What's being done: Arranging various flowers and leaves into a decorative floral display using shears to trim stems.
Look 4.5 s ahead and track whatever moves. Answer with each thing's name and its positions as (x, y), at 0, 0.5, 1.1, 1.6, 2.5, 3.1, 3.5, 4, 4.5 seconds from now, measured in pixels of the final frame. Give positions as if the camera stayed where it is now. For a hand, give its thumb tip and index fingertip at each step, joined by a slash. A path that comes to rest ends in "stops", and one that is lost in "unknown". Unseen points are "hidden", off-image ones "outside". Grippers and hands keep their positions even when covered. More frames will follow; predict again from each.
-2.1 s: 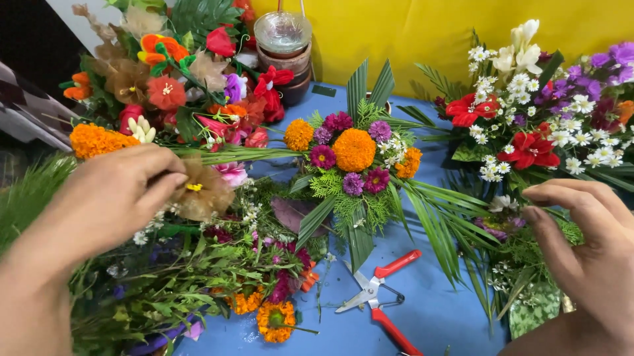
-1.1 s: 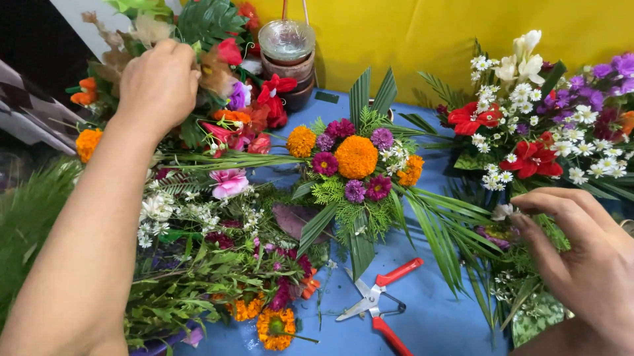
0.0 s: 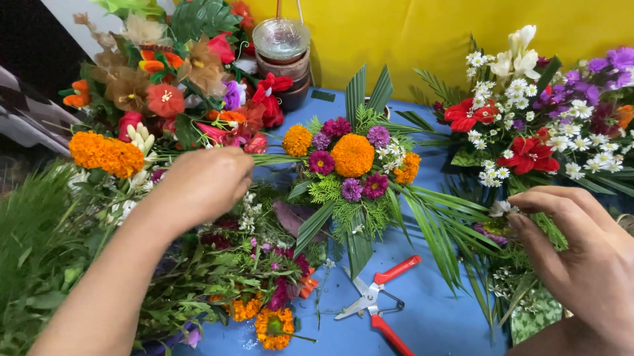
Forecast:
white daisy sprig: (248, 210) (192, 182) (330, 252) (429, 293) (442, 231) (394, 181) (376, 170) (377, 170) (384, 183)
left hand: (246, 179)/(240, 186) (199, 128)/(193, 132) (308, 160)/(310, 162) (398, 201)/(397, 203) (424, 250)/(412, 237) (411, 226)/(414, 224) (395, 214)/(398, 211) (400, 215)/(404, 218) (404, 223)/(412, 222)
right hand: (515, 218)/(516, 197) (512, 219)/(514, 198) (455, 242)/(453, 223) (427, 253)/(409, 244) (435, 247)/(436, 217) (449, 234)/(451, 215) (496, 229)/(507, 191) (474, 254)/(460, 229) (426, 250)/(423, 234)

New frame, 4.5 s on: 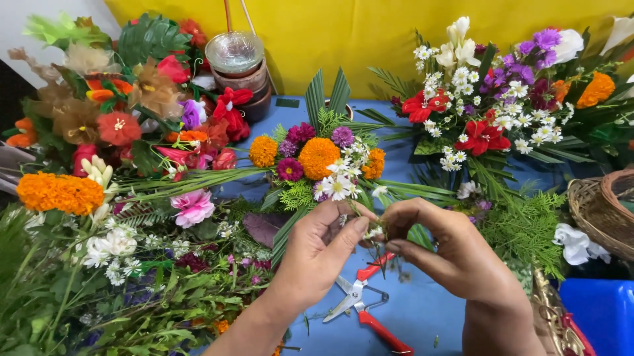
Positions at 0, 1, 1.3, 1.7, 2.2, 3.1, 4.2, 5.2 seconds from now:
white daisy sprig: (340, 186) (366, 180) (364, 172) (355, 167) (364, 165) (383, 175) (295, 172) (341, 197)
left hand: (364, 221)/(372, 219) (384, 244)/(375, 203) (378, 236)/(358, 182) (367, 222)/(370, 189) (367, 217)/(371, 197) (371, 224)/(377, 208) (326, 197)/(326, 189) (367, 214)/(361, 206)
right hand: (389, 244)/(385, 229) (400, 210)/(402, 209) (407, 196)/(407, 190) (395, 196)/(397, 187) (376, 191)/(378, 184) (383, 199)/(378, 193) (447, 183)/(433, 168) (364, 219)/(366, 223)

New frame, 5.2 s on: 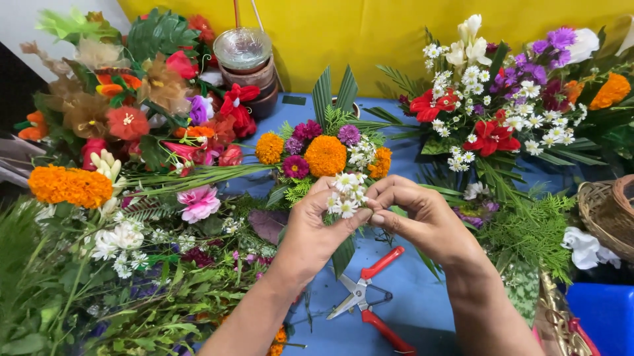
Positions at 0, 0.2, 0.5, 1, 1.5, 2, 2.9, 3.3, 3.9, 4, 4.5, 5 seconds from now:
white daisy sprig: (347, 195) (345, 194) (362, 218) (346, 201) (284, 161) (270, 153) (308, 159) (332, 171) (346, 178) (346, 177) (359, 197) (339, 196)
red-handled shears: (361, 293) (361, 293) (361, 293) (361, 293) (361, 293) (360, 294) (413, 280) (406, 235) (407, 235) (406, 234) (423, 250) (413, 282)
left hand: (373, 213)/(367, 205) (368, 212)/(363, 201) (377, 223)/(369, 213) (353, 210)/(351, 200) (304, 180)/(301, 167) (294, 178)/(290, 170) (327, 185)/(319, 186) (347, 196)/(341, 197) (360, 199)/(355, 198) (359, 199)/(355, 199) (375, 221)/(374, 210) (355, 215)/(355, 203)
right hand: (370, 218)/(372, 222) (370, 217)/(372, 223) (368, 218)/(366, 221) (398, 208)/(386, 191) (385, 325)/(370, 276) (377, 349)/(367, 258) (407, 299)/(400, 261) (401, 259)/(413, 223) (401, 256)/(413, 225) (401, 255)/(413, 225) (417, 268)/(428, 239) (421, 311)/(418, 267)

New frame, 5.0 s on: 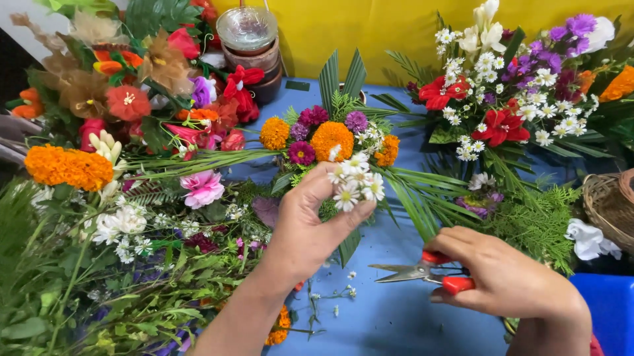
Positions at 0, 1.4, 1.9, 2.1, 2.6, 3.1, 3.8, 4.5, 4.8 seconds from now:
white daisy sprig: (355, 183) (214, 187) (217, 192) (216, 192) (227, 193) (170, 199) (325, 168) (366, 185) (354, 183)
red-handled shears: (426, 272) (378, 241) stops
broad purple leaf: (266, 211) (266, 211) (310, 235) (322, 244) (373, 277) (380, 278) stops
left hand: (371, 203)/(371, 191) (266, 186)/(265, 179) (269, 193)/(258, 175) (269, 190)/(263, 176) (277, 192)/(268, 172) (240, 193)/(230, 184) (347, 193)/(349, 167) (379, 201)/(378, 187) (374, 200)/(371, 173)
right hand: (430, 300)/(426, 257) (322, 275)/(316, 251) (325, 291)/(324, 243) (357, 314)/(353, 267) (398, 305)/(406, 286) (297, 327)/(293, 305) (385, 232)/(383, 227) (385, 207)/(378, 201) (381, 203)/(380, 200)

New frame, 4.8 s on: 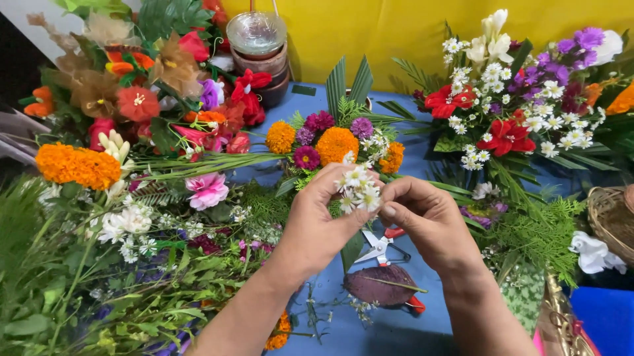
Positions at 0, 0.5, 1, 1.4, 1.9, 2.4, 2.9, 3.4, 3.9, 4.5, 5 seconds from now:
white daisy sprig: (359, 189) (360, 193) (349, 189) (337, 212) (330, 176) (293, 122) (297, 128) (298, 131) (301, 136) stops
left hand: (379, 207)/(377, 179) (368, 210)/(368, 194) (351, 195)/(361, 188) (324, 221)/(326, 210) (332, 181)/(336, 176) (290, 133)/(290, 125) (293, 139)/(290, 135) (293, 143)/(289, 139) (293, 146)/(292, 139) (294, 152)/(294, 146) (283, 159)/(283, 140)
right hand: (385, 210)/(384, 207) (371, 218)/(372, 215) (362, 217)/(360, 214) (335, 237)/(345, 237) (331, 209)/(328, 196) (309, 134)/(299, 131) (317, 139)/(315, 139) (313, 145)/(314, 142) (318, 141)/(314, 142) (318, 144)/(315, 146) (320, 147)/(314, 136)

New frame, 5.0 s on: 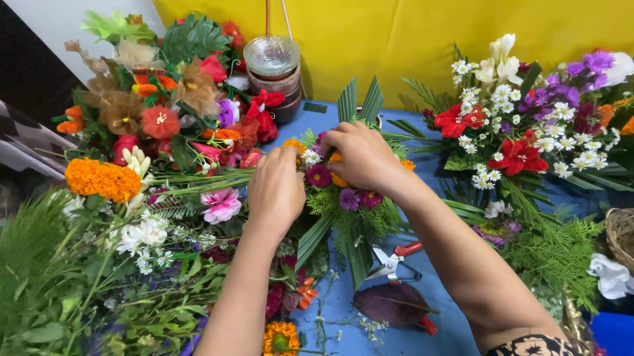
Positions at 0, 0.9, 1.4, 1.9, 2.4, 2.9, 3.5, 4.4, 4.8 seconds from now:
left hand: (296, 176)/(295, 158) (316, 205)/(314, 182) (317, 201)/(310, 176) (320, 202)/(311, 178) (318, 205)/(310, 183) (320, 205)/(311, 180) (320, 205)/(313, 178) (322, 205)/(313, 174) (327, 199)/(318, 163)
right hand: (332, 165)/(326, 154) (316, 172)/(310, 154) (324, 160)/(321, 151) (327, 167)/(324, 159) (323, 164)/(316, 164) (327, 158)/(317, 149) (327, 162)/(320, 153) (333, 160)/(329, 143) (337, 162)/(327, 159)

